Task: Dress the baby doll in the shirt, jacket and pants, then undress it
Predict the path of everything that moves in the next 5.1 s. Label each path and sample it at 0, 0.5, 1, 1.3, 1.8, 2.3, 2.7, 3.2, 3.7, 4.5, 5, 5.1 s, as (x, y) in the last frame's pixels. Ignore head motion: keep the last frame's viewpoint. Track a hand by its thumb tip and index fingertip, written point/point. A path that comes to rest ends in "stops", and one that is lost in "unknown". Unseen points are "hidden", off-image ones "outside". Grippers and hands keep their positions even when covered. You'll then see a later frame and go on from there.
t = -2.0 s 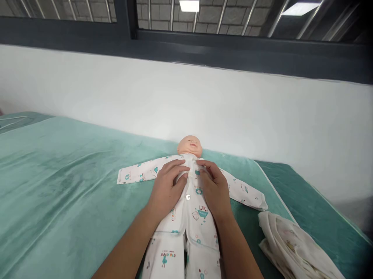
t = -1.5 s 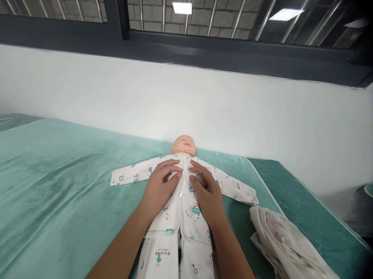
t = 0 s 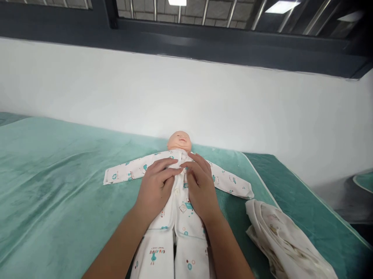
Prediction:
white baby jacket with teal prints: (177, 188) (178, 188) (177, 193) (177, 194) (175, 194) (174, 194) stops
left hand: (170, 174)/(185, 172) (174, 172)/(182, 170) (178, 190)/(175, 193) (178, 191)/(172, 194) (177, 187)/(173, 192) (175, 184)/(173, 192) (174, 190)/(171, 194) (176, 186)/(178, 194) (182, 193)/(181, 191) (181, 181)/(177, 180) (172, 176)/(175, 175) (170, 175)/(172, 172)
right hand: (191, 171)/(179, 166) (195, 174)/(190, 174) (203, 175)/(199, 181) (192, 183)/(188, 191) (188, 187)/(181, 196) (191, 190)/(180, 197) (191, 190)/(179, 197) (190, 186)/(182, 193) (183, 171)/(181, 166) (227, 162)/(226, 159) (201, 172)/(193, 159) (203, 176)/(194, 159)

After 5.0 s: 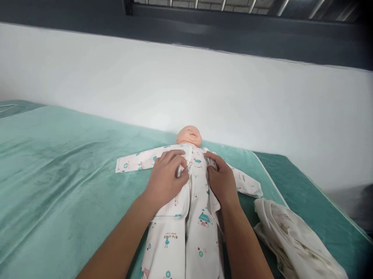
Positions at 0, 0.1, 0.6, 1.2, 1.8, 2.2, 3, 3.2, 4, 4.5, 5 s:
baby doll: (188, 158) (188, 158) (188, 158) (188, 158) (188, 158) (188, 158) (188, 158) (188, 158) (190, 166) (185, 164) (192, 163)
white baby jacket with teal prints: (184, 189) (183, 190) (163, 175) (152, 185) (150, 183) (150, 182) (147, 182) (146, 181) (151, 186) (150, 186) (233, 192)
left hand: (183, 169)/(186, 169) (180, 168)/(183, 166) (153, 156)/(157, 152) (162, 154)/(170, 148) (151, 150)/(156, 146) (151, 152)/(162, 148) (152, 149)/(154, 148) (151, 149)/(154, 147) (146, 153)/(151, 144) (143, 156)/(149, 152) (154, 162)/(161, 147)
right hand: (211, 168)/(204, 155) (213, 172)/(204, 155) (218, 163)/(210, 150) (216, 168)/(210, 155) (217, 157)/(211, 153) (213, 155)/(205, 152) (160, 155)/(158, 152) (158, 157)/(159, 157) (162, 151)/(160, 148) (192, 147)/(187, 141) (230, 166)/(224, 154)

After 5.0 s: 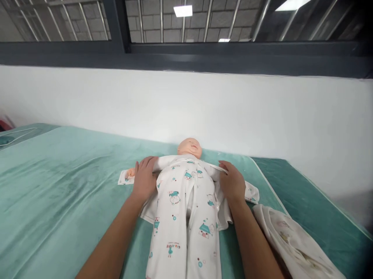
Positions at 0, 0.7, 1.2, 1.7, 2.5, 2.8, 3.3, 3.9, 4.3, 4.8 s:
baby doll: (187, 172) (183, 172) (170, 168) (163, 169) (173, 172) stops
white baby jacket with teal prints: (221, 198) (224, 207) (220, 204) (217, 204) (212, 203) stops
white baby pants with teal prints: (185, 223) (185, 223) (185, 223) (185, 223) (185, 223) (185, 223) (172, 244) (173, 260) (172, 265) (171, 265)
left hand: (151, 173)/(158, 158) (215, 179)/(215, 179) (196, 170)/(201, 162) (190, 167)/(196, 159) (175, 162)/(176, 159) (160, 169)/(160, 163) (162, 172)/(162, 175) (154, 187)/(148, 195) (152, 213)/(145, 207) (141, 216)/(143, 208)

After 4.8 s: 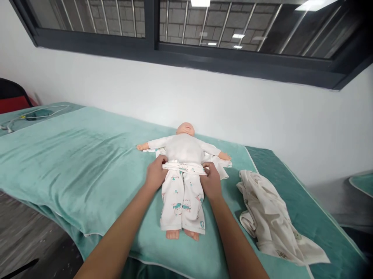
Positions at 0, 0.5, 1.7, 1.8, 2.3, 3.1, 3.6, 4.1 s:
white baby pants with teal prints: (183, 196) (183, 200) (182, 191) (183, 191) (182, 191) (183, 197) (186, 229) (179, 235)
left hand: (165, 167)/(166, 163) (172, 174)/(165, 176) (174, 180)/(167, 189) (175, 188)/(169, 189) (183, 212)/(174, 182) (177, 210)/(169, 194) (164, 231)/(169, 208) (160, 208)/(152, 201)
right hand: (200, 174)/(202, 171) (190, 182)/(191, 181) (190, 174)/(193, 174) (190, 175)/(193, 174) (193, 182)/(202, 190) (190, 214)/(197, 201) (201, 235)/(206, 229) (209, 214)/(201, 202)

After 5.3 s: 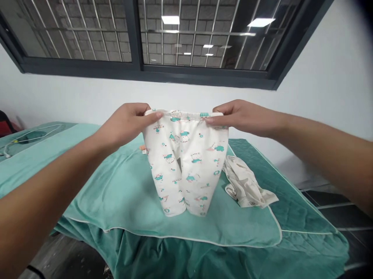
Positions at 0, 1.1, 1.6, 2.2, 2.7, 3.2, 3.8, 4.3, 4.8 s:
baby doll: (177, 146) (177, 146) (176, 146) (175, 142) (140, 135) (135, 137) stops
white baby jacket with teal prints: (199, 156) (199, 156) (199, 156) (199, 156) (199, 156) (199, 156) (185, 156) (208, 151) (184, 166)
white baby pants with teal prints: (184, 159) (150, 175) (153, 177) (153, 177) (153, 177) (153, 177) (159, 176) (194, 147) (180, 156)
left hand: (162, 114)/(150, 123) (152, 152)/(150, 151) (171, 152)/(167, 151) (170, 138)/(170, 141) (131, 134)/(134, 137) (127, 138)/(127, 141) (165, 164)/(164, 162) (189, 145)/(193, 143) (185, 155)/(166, 137)

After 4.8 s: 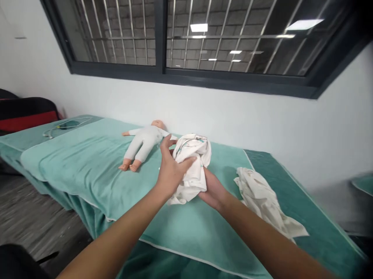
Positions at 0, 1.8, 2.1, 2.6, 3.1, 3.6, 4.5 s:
cream baby shirt: (263, 201) (263, 201) (255, 198) (219, 176) (206, 166) (212, 163) (205, 178)
left hand: (192, 158)/(175, 137) (153, 215)/(154, 205) (205, 183)/(206, 182) (206, 169)/(208, 167) (190, 157)/(189, 155) (193, 158)/(194, 159) (202, 166)/(201, 159)
right hand: (192, 159)/(179, 158) (227, 254)/(222, 246) (256, 218)/(259, 218) (229, 172)/(230, 173) (226, 156)/(220, 159) (253, 169)/(247, 171) (213, 193)/(207, 202)

